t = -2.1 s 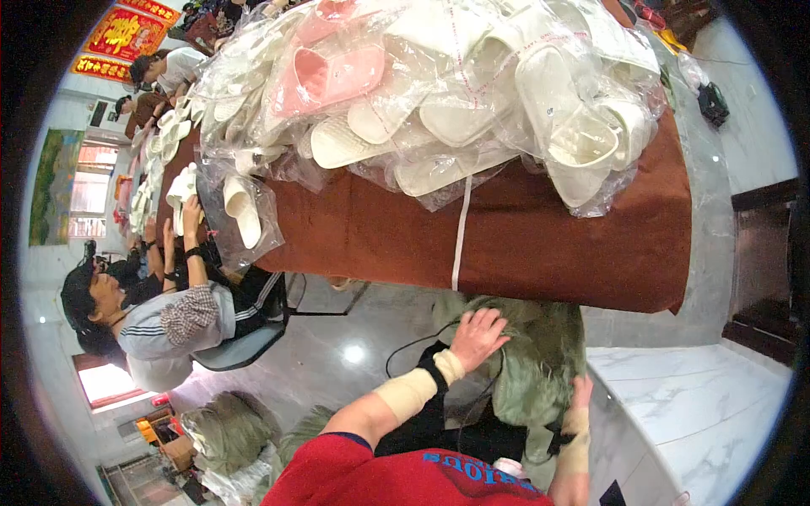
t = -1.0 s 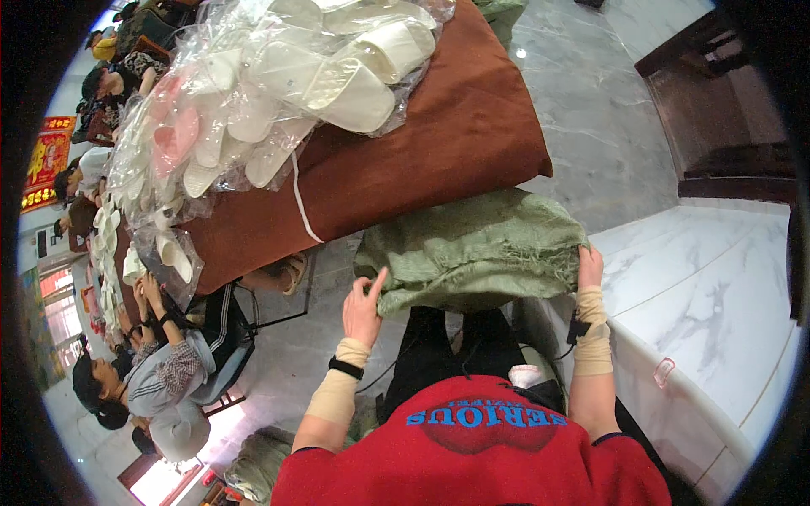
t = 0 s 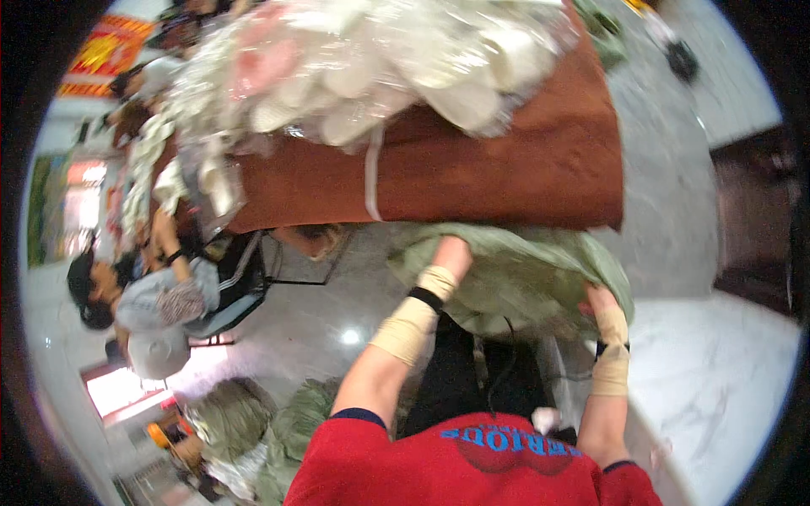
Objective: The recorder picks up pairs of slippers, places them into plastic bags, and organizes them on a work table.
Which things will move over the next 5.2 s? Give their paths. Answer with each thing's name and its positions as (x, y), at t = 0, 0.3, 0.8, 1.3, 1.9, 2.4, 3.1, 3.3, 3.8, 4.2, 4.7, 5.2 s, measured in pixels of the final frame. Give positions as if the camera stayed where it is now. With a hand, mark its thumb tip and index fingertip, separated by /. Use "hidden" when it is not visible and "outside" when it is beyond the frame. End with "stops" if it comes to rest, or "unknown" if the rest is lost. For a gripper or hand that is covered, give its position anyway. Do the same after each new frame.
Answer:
green woven sack: (519, 276) (525, 290) (521, 284) (521, 284) (513, 296) (489, 288) stops
small bundle of bagged white slippers: hidden hidden hidden (528, 273) (520, 288) (457, 267) (502, 282) (507, 283) (490, 315) (464, 297) (402, 207) (426, 196)
left hand: (462, 252)/(459, 251) (471, 252)/(474, 244) (496, 257)/(488, 247) (496, 276)/(493, 260) (498, 305)/(501, 300) (451, 273)/(455, 273) (487, 292)/(480, 283) (513, 313)/(494, 290) (503, 336)/(496, 312) (502, 371)/(501, 326) (421, 280)/(416, 191) (402, 147)/(389, 112)
right hand: (577, 287)/(572, 292) (503, 324)/(501, 317) (544, 252)/(544, 250) (576, 258)/(575, 262) (534, 262)/(537, 259) (509, 264)/(519, 251) (521, 282)/(527, 273) (527, 290)/(525, 275) (500, 324)/(500, 313) (511, 351)/(500, 313) (451, 200)/(430, 176) (438, 96)/(425, 96)

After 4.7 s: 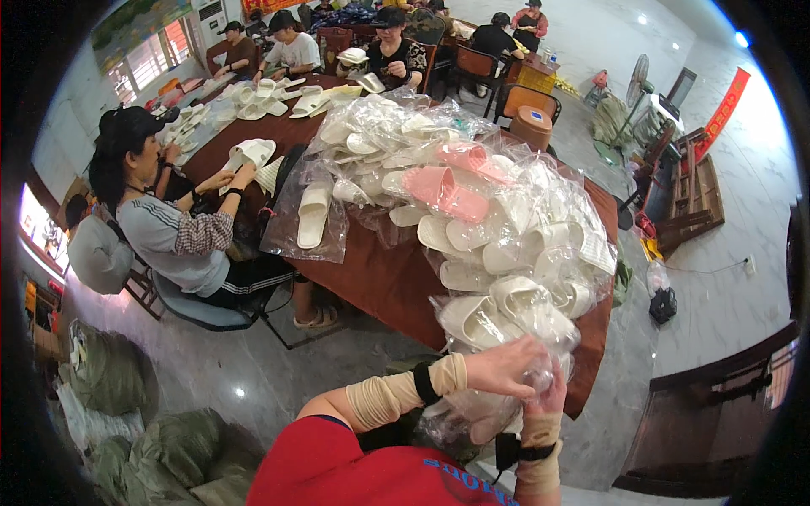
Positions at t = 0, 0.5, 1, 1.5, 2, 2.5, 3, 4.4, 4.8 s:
green woven sack: (465, 422) (465, 422) (465, 422) (465, 422) (504, 434) (458, 414) (460, 427) (455, 422) (451, 419)
small bundle of bagged white slippers: (496, 354) (502, 353) (504, 357) (516, 368) (510, 404) (411, 313) (341, 121) (433, 129) (433, 129)
left hand: (530, 399)/(547, 358) (520, 323)/(525, 300) (509, 325)/(522, 302) (533, 341)/(544, 322) (520, 402)/(531, 397) (388, 247)/(397, 227) (325, 77)/(326, 67) (435, 452)/(438, 436) (400, 460)/(414, 442)
right hand: (556, 369)/(544, 352) (569, 319)/(558, 312) (543, 403)/(547, 397) (481, 440)/(474, 436) (577, 450)/(571, 451) (572, 451)/(563, 452) (533, 473)/(525, 475) (576, 455)/(582, 443) (571, 460)/(574, 454)

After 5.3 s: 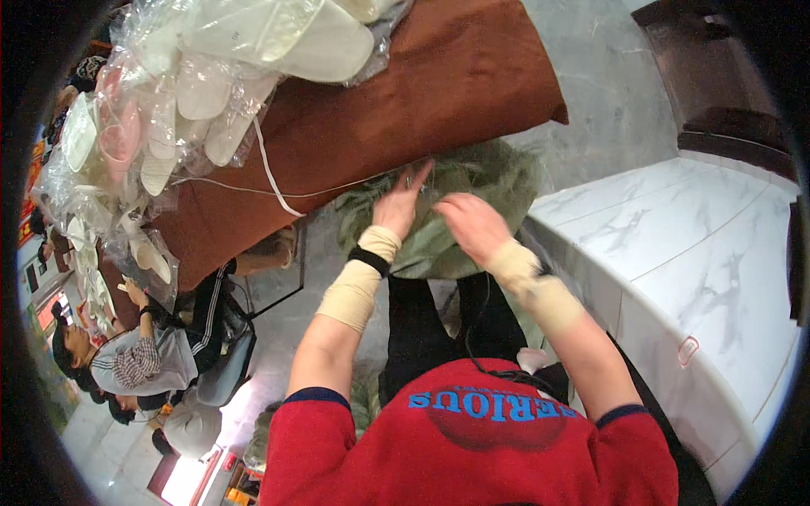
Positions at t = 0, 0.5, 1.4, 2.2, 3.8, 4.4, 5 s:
green woven sack: (443, 213) (440, 227) (436, 218) (434, 217) (347, 253) stops
large bundle of bagged white and pink slippers: hidden hidden (458, 216) (436, 238) (459, 256) (468, 242) (474, 221)
left hand: (402, 203)/(415, 168) (339, 224)/(336, 202) (438, 241)/(436, 211) (382, 223)/(376, 212) (425, 286)/(422, 277) (419, 251)/(415, 246) (455, 305)/(452, 281)
right hand: (453, 222)/(443, 206) (512, 323)/(511, 320) (491, 195)/(498, 172) (473, 221)/(472, 218) (478, 183)/(474, 184) (481, 203)/(474, 203) (612, 252)/(578, 221)

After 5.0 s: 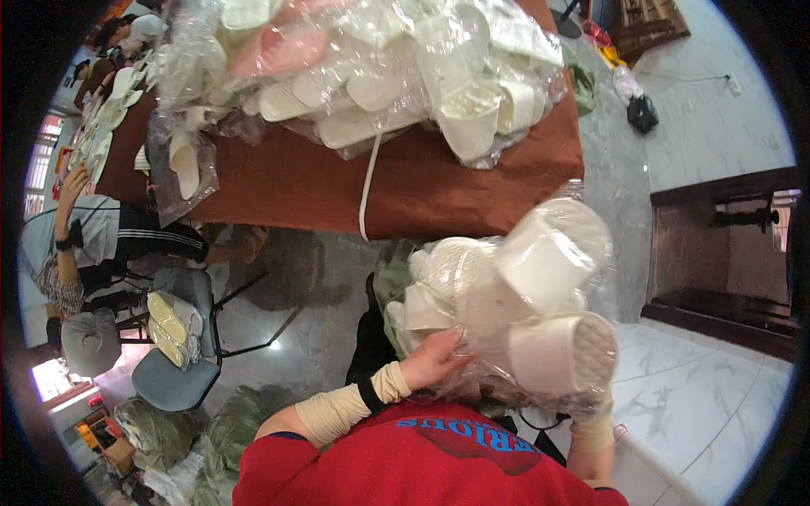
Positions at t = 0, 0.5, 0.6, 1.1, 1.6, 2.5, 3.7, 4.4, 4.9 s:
green woven sack: (399, 285) (399, 285) (399, 285) (399, 285) (399, 285) (438, 280) hidden (463, 269) (463, 269)
large bundle of bagged white and pink slippers: (513, 304) (599, 125) (510, 15) (301, 32) (307, 65) (313, 67) stops
bagged pair of white slippers: hidden hidden hidden hidden hidden hidden hidden (368, 317) (490, 212)
left hand: (467, 357)/(472, 339) (519, 122)/(473, 63) outside (229, 6)/(229, 3) (187, 62)/(173, 54) (188, 150)/(191, 130) (322, 277)/(325, 269) (352, 317)/(366, 306) (471, 210)/(470, 197)
right hand: (601, 344)/(583, 325) (728, 253)/(703, 192) (751, 138)/(693, 60) outside outside (486, 301)/(493, 293) (390, 367)/(398, 363) (371, 442)/(365, 434) (437, 451)/(432, 447)

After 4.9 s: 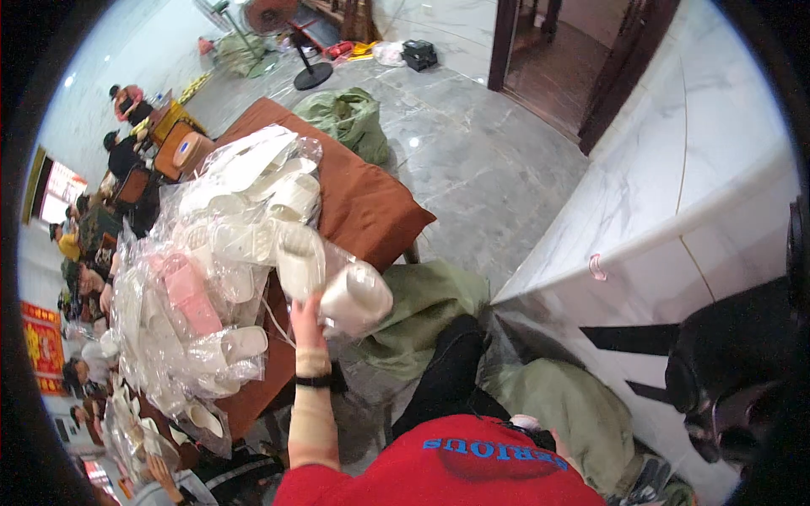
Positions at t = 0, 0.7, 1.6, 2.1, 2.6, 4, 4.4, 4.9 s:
bagged pair of white slippers: (332, 281) (348, 200) (336, 227) (316, 263) (340, 222) (296, 80) (262, 100) (230, 119)
left hand: (317, 296)/(314, 288) (365, 212)/(339, 201) (339, 191)/(323, 203) (320, 247)/(307, 262) (335, 189)/(333, 201) (297, 59)/(301, 60) (260, 81)/(263, 82) (225, 98)/(229, 99)
right hand: (546, 431)/(545, 430) (560, 383)/(562, 389) unknown

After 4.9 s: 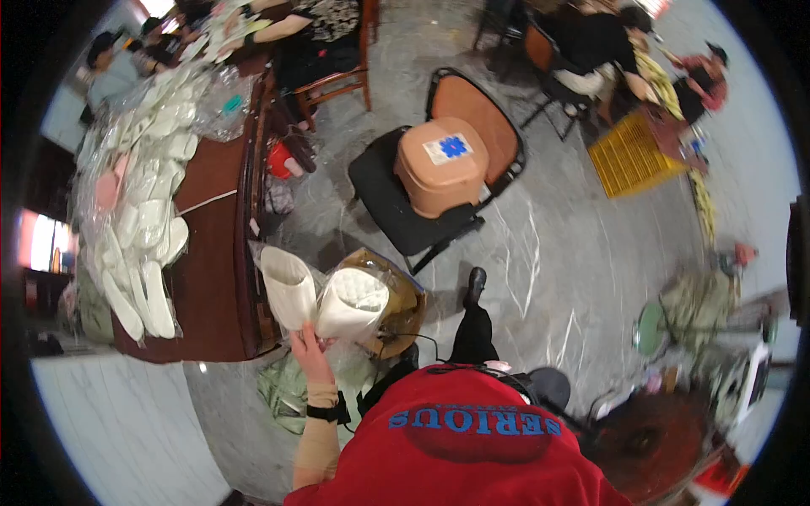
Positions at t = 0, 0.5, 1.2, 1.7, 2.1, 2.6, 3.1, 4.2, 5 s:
bagged pair of white slippers: (321, 299) (347, 315) (288, 258) (205, 193) stops
black and orange chair with a plastic stool on it: (437, 167) (440, 174) (382, 154) (368, 138) (366, 131) (366, 131) (366, 131) (371, 86) hidden
left hand: (305, 324)/(311, 327) (349, 331)/(353, 331) (286, 264)/(288, 265) (205, 182)/(196, 195) (352, 230)/(349, 227) (325, 233)/(326, 235) (242, 205)/(234, 187) (251, 197)/(244, 180) (257, 207)/(252, 190)
right hand: (534, 407)/(536, 407) (512, 142)/(511, 140) (431, 110)/(431, 105) (416, 89)/(418, 89) (421, 175)/(416, 178) (398, 189)/(404, 199) (394, 93)/(399, 84) (341, 50)/(351, 50) (237, 116)/(233, 110)

